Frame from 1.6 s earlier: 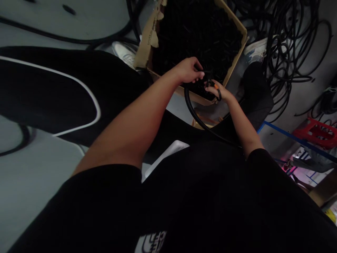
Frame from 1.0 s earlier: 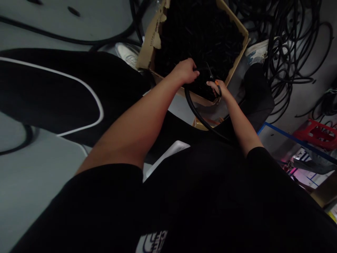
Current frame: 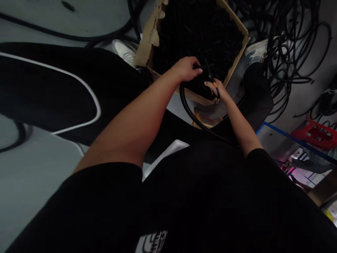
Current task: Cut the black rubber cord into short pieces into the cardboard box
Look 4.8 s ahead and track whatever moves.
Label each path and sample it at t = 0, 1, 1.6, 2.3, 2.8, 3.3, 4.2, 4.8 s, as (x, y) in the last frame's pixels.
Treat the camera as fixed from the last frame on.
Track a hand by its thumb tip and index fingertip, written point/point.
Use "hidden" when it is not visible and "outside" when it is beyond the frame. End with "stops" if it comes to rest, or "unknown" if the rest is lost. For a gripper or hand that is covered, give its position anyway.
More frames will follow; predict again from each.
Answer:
black scissors with orange accents: (212, 82) (216, 81) (214, 86) (214, 82) (214, 89) (213, 81) (215, 90) (210, 83)
left hand: (207, 72)/(202, 69) (204, 76)/(205, 72) (200, 76)/(194, 70) (204, 74)/(203, 68) (206, 76)/(200, 71) (203, 76)/(200, 70) (206, 75)/(200, 69) (205, 82)/(202, 70)
right hand: (199, 79)/(209, 85) (199, 82)/(209, 82) (201, 85)/(211, 89) (200, 78)/(210, 85) (201, 86)/(209, 90) (200, 79)/(210, 83) (203, 90)/(208, 90) (198, 80)/(207, 87)

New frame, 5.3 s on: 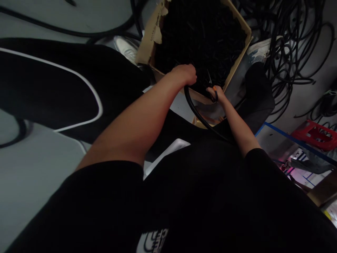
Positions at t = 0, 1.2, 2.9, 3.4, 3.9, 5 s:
black scissors with orange accents: (212, 87) (211, 88) (215, 88) (209, 89) (213, 87) (217, 74)
long black rubber cord: (191, 105) (194, 104) (183, 106) (175, 116) (176, 114) (180, 119)
left hand: (208, 85)/(203, 75) (203, 80)/(194, 71) (202, 87)/(203, 78) (204, 84)/(200, 75) (206, 79)/(206, 76) (204, 87)/(202, 81)
right hand: (201, 86)/(209, 92) (201, 86)/(207, 92) (206, 87)/(213, 90) (196, 84)/(208, 90) (199, 84)/(212, 87) (209, 73)/(217, 72)

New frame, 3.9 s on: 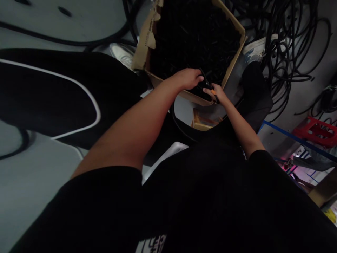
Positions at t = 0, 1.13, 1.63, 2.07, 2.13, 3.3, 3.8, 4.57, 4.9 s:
black scissors with orange accents: (210, 88) (213, 75) (209, 60) (208, 58) (208, 58) (213, 85) (212, 92) (223, 99) (234, 96)
long black rubber cord: (174, 117) (178, 122) (182, 129) (182, 130) (183, 130) (190, 103) (190, 104) (186, 106) (188, 109)
left hand: (203, 81)/(203, 77) (201, 89)/(199, 83) (204, 90)/(204, 85) (203, 90)/(204, 86) (204, 89)/(204, 84) (204, 72)/(205, 74) (205, 74)/(203, 76) (198, 72)/(199, 77) (206, 78)/(202, 76)
right hand: (196, 86)/(209, 88) (205, 74)/(214, 73) (208, 64)/(216, 60) unknown

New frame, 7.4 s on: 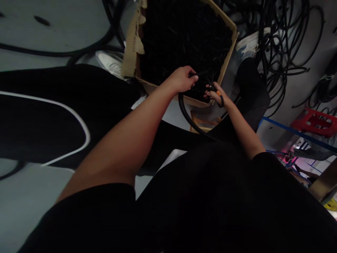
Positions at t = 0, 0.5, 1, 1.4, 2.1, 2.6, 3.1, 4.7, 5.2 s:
black scissors with orange accents: (214, 89) (209, 89) (205, 89) (209, 83) (203, 82) (210, 81) (205, 81) (206, 87) (208, 79)
long black rubber cord: (184, 112) (180, 113) (185, 111) (184, 113) (185, 110) (186, 110) (187, 109) (191, 108) (186, 108)
left hand: (203, 79)/(199, 77) (196, 76)/(192, 73) (201, 80)/(195, 74) (205, 80)/(200, 73) (196, 76)/(189, 70) (204, 78)/(201, 75) (196, 78)/(191, 74) (190, 75)/(189, 75) (198, 78)/(198, 76)

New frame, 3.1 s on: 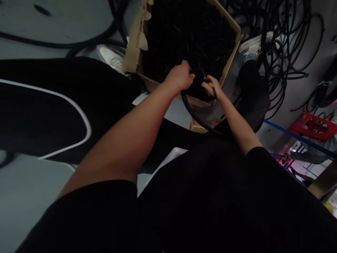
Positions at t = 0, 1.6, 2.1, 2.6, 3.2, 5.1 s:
left hand: (198, 77)/(194, 73) (193, 74)/(192, 74) (201, 78)/(200, 76) (194, 80)/(187, 77) (201, 80)/(193, 78) (199, 74)/(200, 77)
right hand: (191, 79)/(203, 81) (197, 87)/(203, 85) (196, 74)/(205, 78) (187, 82)/(198, 83) (199, 86)/(207, 87) (194, 84)/(206, 84)

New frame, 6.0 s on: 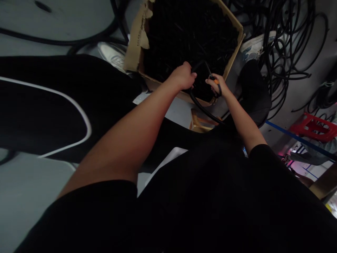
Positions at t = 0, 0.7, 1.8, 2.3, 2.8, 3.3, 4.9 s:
black scissors with orange accents: (212, 78) (216, 76) (210, 82) (207, 80) (207, 82) (210, 77) (207, 85)
long black rubber cord: (197, 105) (178, 109) (177, 111) (175, 113) (177, 111) (180, 111) hidden
left hand: (200, 77)/(196, 72) (205, 71)/(203, 73) (206, 84)/(199, 78) (206, 74)/(193, 76) (204, 74)/(196, 76) (205, 81)/(194, 75) unknown
right hand: (197, 79)/(208, 81) (201, 73)/(204, 77) (198, 82)/(204, 82) (191, 79)/(204, 82) (190, 81)/(199, 81) (191, 72)/(202, 79) (193, 84)/(202, 86)

